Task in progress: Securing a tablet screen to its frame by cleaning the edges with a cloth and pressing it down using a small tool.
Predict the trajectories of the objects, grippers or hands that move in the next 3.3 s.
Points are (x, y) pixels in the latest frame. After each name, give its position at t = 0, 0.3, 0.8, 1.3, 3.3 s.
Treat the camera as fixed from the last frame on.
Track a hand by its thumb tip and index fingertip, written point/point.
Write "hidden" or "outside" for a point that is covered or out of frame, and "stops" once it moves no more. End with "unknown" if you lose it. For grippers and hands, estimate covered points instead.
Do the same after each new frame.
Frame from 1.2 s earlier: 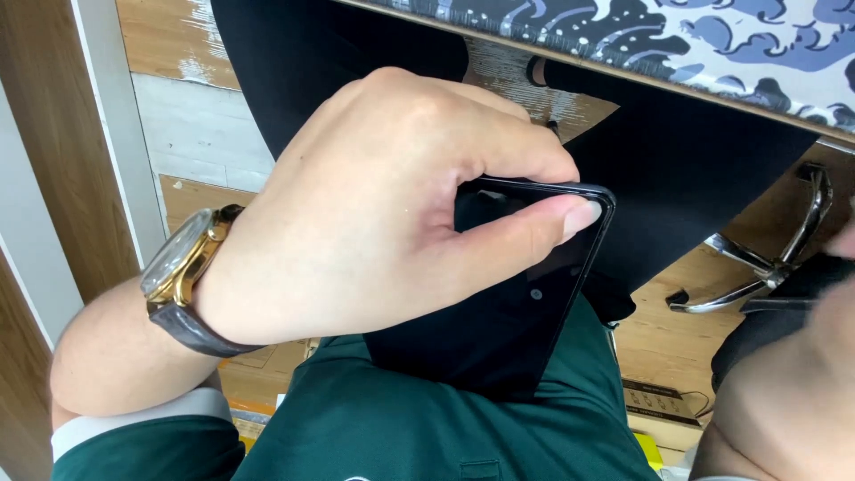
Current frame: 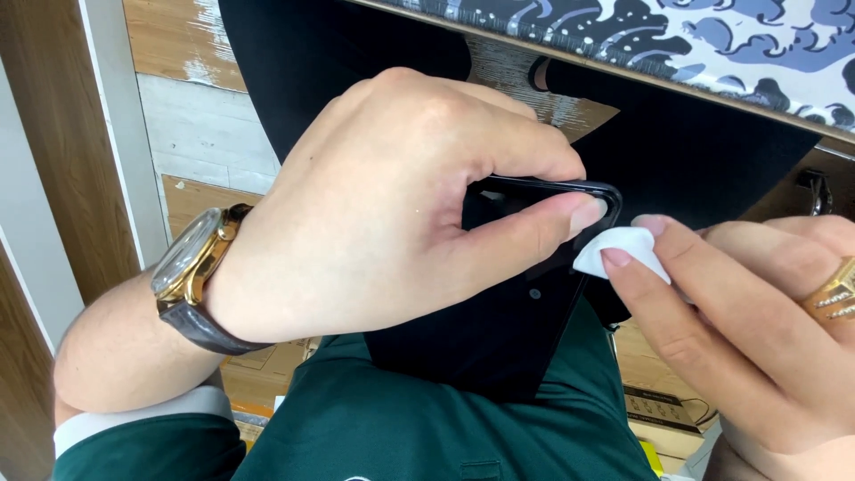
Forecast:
black tablet: (490, 305) (496, 308) (490, 307) (490, 315) (94, 261)
small folded white cloth: (620, 250) (638, 254) (628, 258) (638, 234) hidden
left hand: (576, 194)/(553, 219) (572, 202)/(549, 226) (566, 208)/(544, 232) (582, 211)/(558, 235) outside/(35, 171)
right hand: (643, 256)/(615, 246) (657, 260)/(633, 249) (654, 280)/(620, 255) (656, 230)/(646, 235) unknown

